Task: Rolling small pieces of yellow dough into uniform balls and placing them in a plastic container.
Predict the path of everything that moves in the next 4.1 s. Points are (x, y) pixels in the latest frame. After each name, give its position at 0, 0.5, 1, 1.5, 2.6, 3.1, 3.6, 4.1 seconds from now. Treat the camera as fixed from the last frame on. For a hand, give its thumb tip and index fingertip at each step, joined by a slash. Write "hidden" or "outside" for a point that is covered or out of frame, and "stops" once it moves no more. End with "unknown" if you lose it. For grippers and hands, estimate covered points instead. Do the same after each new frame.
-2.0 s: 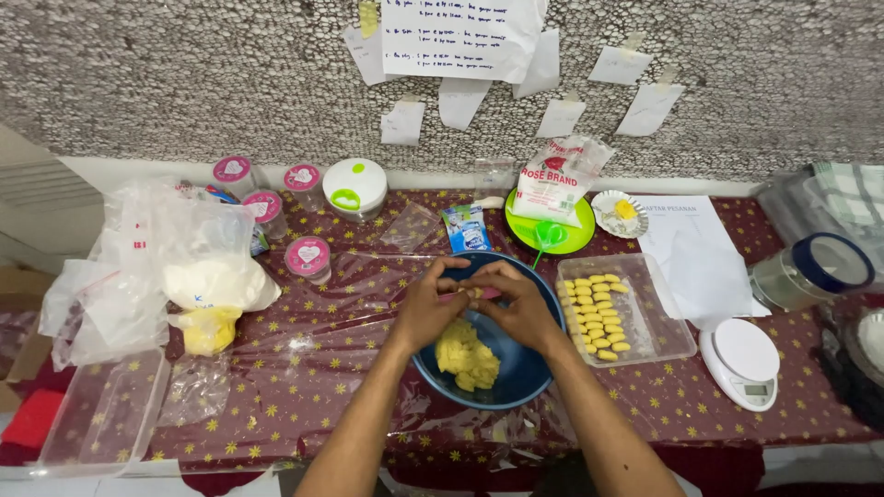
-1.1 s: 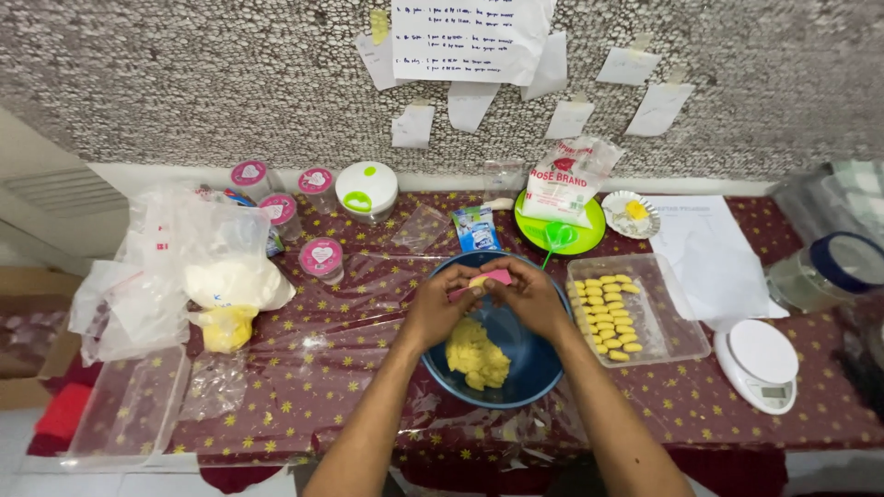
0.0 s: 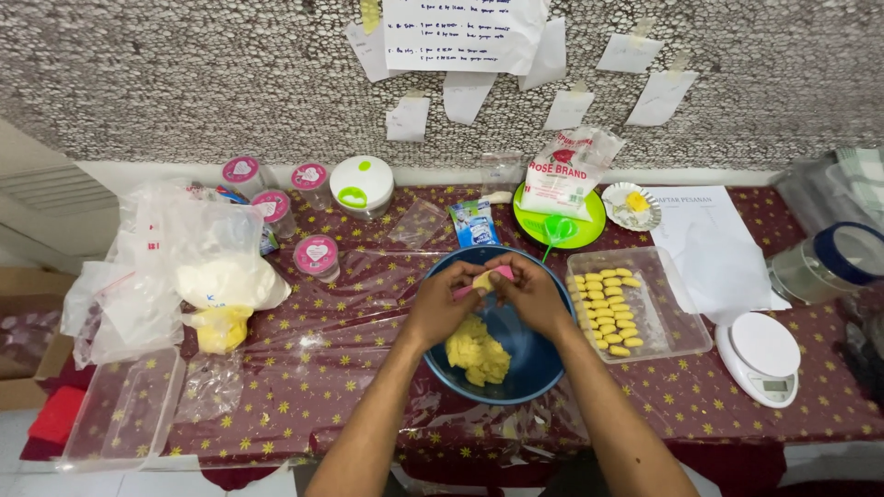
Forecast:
left hand: (485, 297)/(489, 274) (474, 282)/(483, 270) (477, 282)/(482, 273) (480, 286)/(484, 272) (481, 286)/(485, 280) (471, 279)/(482, 269) (486, 294)/(485, 268) (474, 287)/(485, 259)
right hand: (489, 275)/(484, 265) (480, 291)/(483, 264) (483, 283)/(483, 265) (495, 278)/(488, 263) (496, 274)/(493, 277) (493, 281)/(489, 251) (497, 277)/(492, 252) (489, 281)/(493, 247)

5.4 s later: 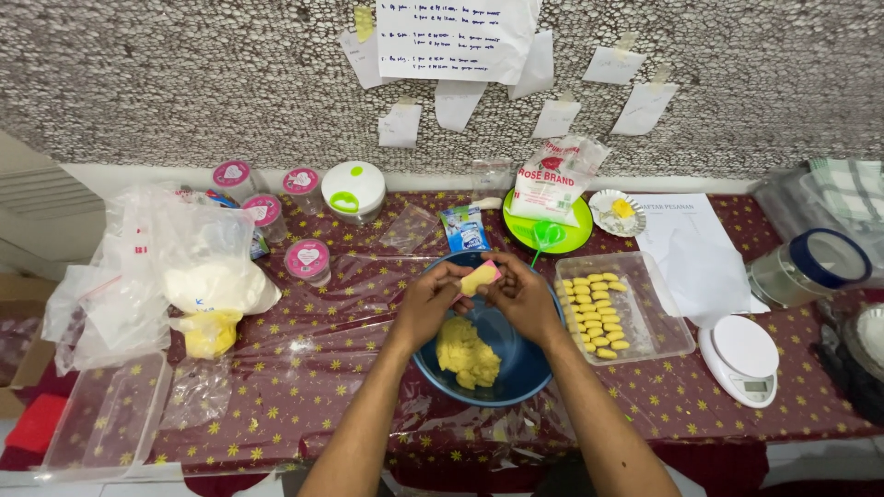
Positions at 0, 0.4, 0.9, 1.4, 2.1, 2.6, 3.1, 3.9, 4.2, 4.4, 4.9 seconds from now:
left hand: (456, 284)/(473, 274) (462, 279)/(474, 279) (462, 286)/(474, 268) (460, 285)/(472, 267) (468, 289)/(476, 272) (474, 292)/(478, 279) (476, 298)/(478, 284) (469, 284)/(475, 284) (473, 286)/(476, 286) (472, 284)/(473, 291) (466, 279)/(474, 283)
right hand: (477, 288)/(483, 255) (473, 293)/(479, 257) (478, 287)/(484, 253) (470, 292)/(479, 253) (476, 286)/(479, 258) (487, 278)/(477, 270) (482, 282)/(477, 277) (474, 293)/(477, 275) (473, 294)/(476, 276) (470, 298)/(473, 276) (495, 271)/(480, 271)

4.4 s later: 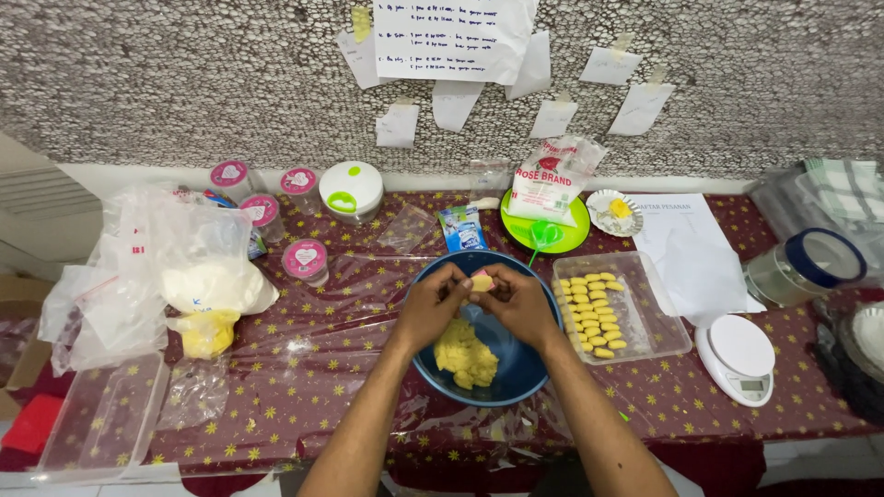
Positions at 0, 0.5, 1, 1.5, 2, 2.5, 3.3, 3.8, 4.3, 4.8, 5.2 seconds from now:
left hand: (470, 284)/(471, 291) (464, 279)/(471, 283) (465, 278)/(469, 288) (460, 283)/(474, 267) stops
right hand: (468, 298)/(471, 276) (492, 271)/(478, 271) (483, 278)/(476, 275) (475, 285)/(480, 267) (463, 292)/(474, 268) (485, 276)/(486, 267) (495, 266)/(488, 275) stops

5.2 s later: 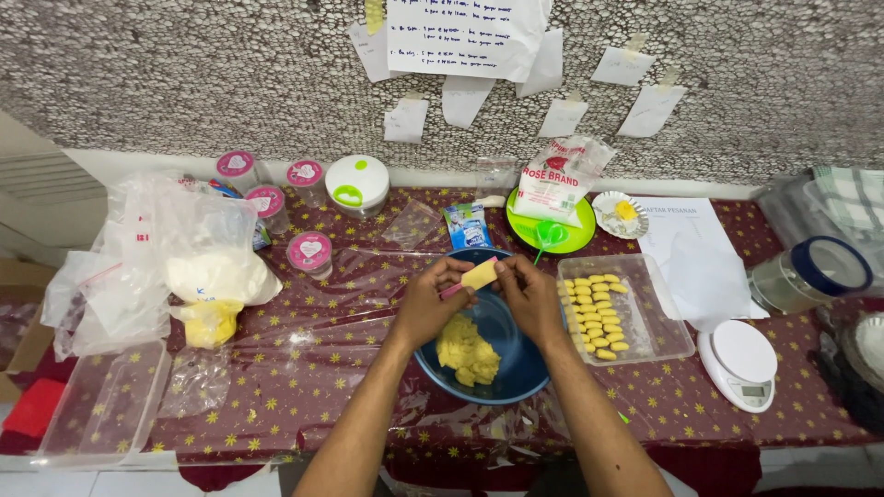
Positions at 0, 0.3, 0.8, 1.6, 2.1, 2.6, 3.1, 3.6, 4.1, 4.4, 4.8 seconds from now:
pink ridged dough mold: (470, 280) (478, 276) (479, 283) (473, 279) (473, 281) (479, 275) (484, 274) (487, 272) (489, 274) (483, 272) (481, 271)
small piece of yellow dough: (479, 275) (482, 273) (483, 281) (480, 273) (482, 273) (486, 268) (491, 268) (494, 269) (499, 270) (491, 267) (490, 264)
left hand: (470, 293)/(473, 266) (460, 287)/(472, 259) (461, 295)/(479, 270) (455, 277)/(476, 259) (459, 282)/(480, 260) (465, 300)/(478, 258) (470, 299)/(480, 258) (472, 300)/(482, 263) (472, 299)/(485, 265) (465, 289)/(477, 259) (463, 287)/(474, 256)
right hand: (496, 264)/(492, 276) (510, 259)/(497, 271) (497, 264)/(499, 274) (478, 280)/(498, 262) (481, 277)/(497, 262) (475, 284)/(497, 258) (477, 280)/(504, 253) (475, 278)/(503, 248) (480, 277)/(506, 248) stops

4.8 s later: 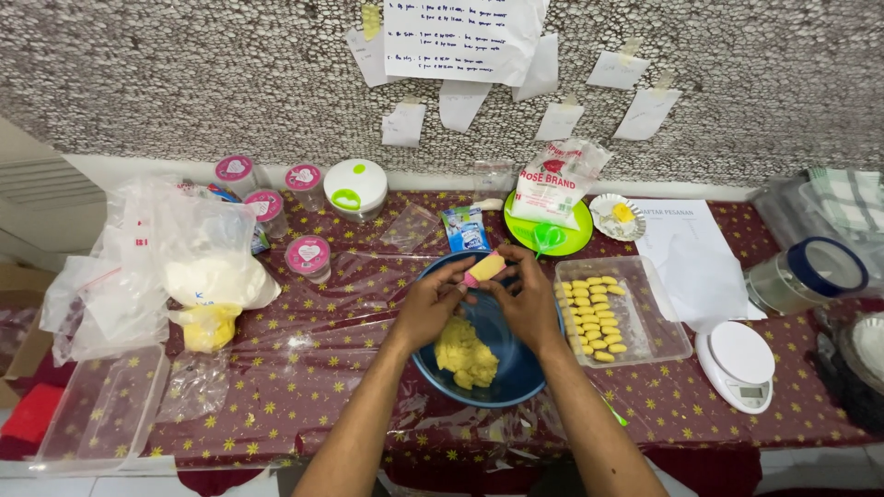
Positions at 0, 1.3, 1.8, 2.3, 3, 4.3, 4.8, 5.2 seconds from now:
left hand: (462, 290)/(472, 258) (474, 295)/(486, 277) (464, 289)/(478, 268) (472, 294)/(487, 272) (463, 286)/(477, 265) (472, 295)/(483, 277) (473, 297)/(484, 280) (464, 287)/(475, 259)
right hand: (482, 281)/(502, 247) (482, 278)/(503, 258) (485, 277)/(499, 246) (486, 277)/(502, 259) (486, 280)/(498, 250) (490, 273)/(503, 265) (488, 275)/(503, 269) (484, 283)/(495, 254)

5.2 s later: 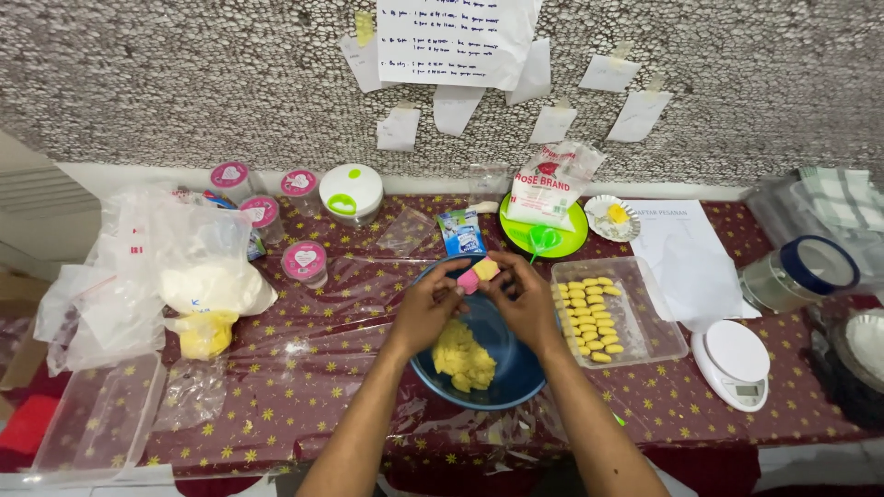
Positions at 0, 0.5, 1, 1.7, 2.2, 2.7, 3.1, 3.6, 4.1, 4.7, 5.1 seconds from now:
right hand: (479, 286)/(490, 257) (486, 280)/(488, 255) (490, 271)/(495, 252) (490, 269)/(494, 265) (485, 272)/(494, 266) (491, 269)/(499, 264) (480, 275)/(486, 262) (487, 270)/(487, 262) (495, 269)/(492, 264) (493, 270)/(491, 264) (499, 265)/(496, 264)

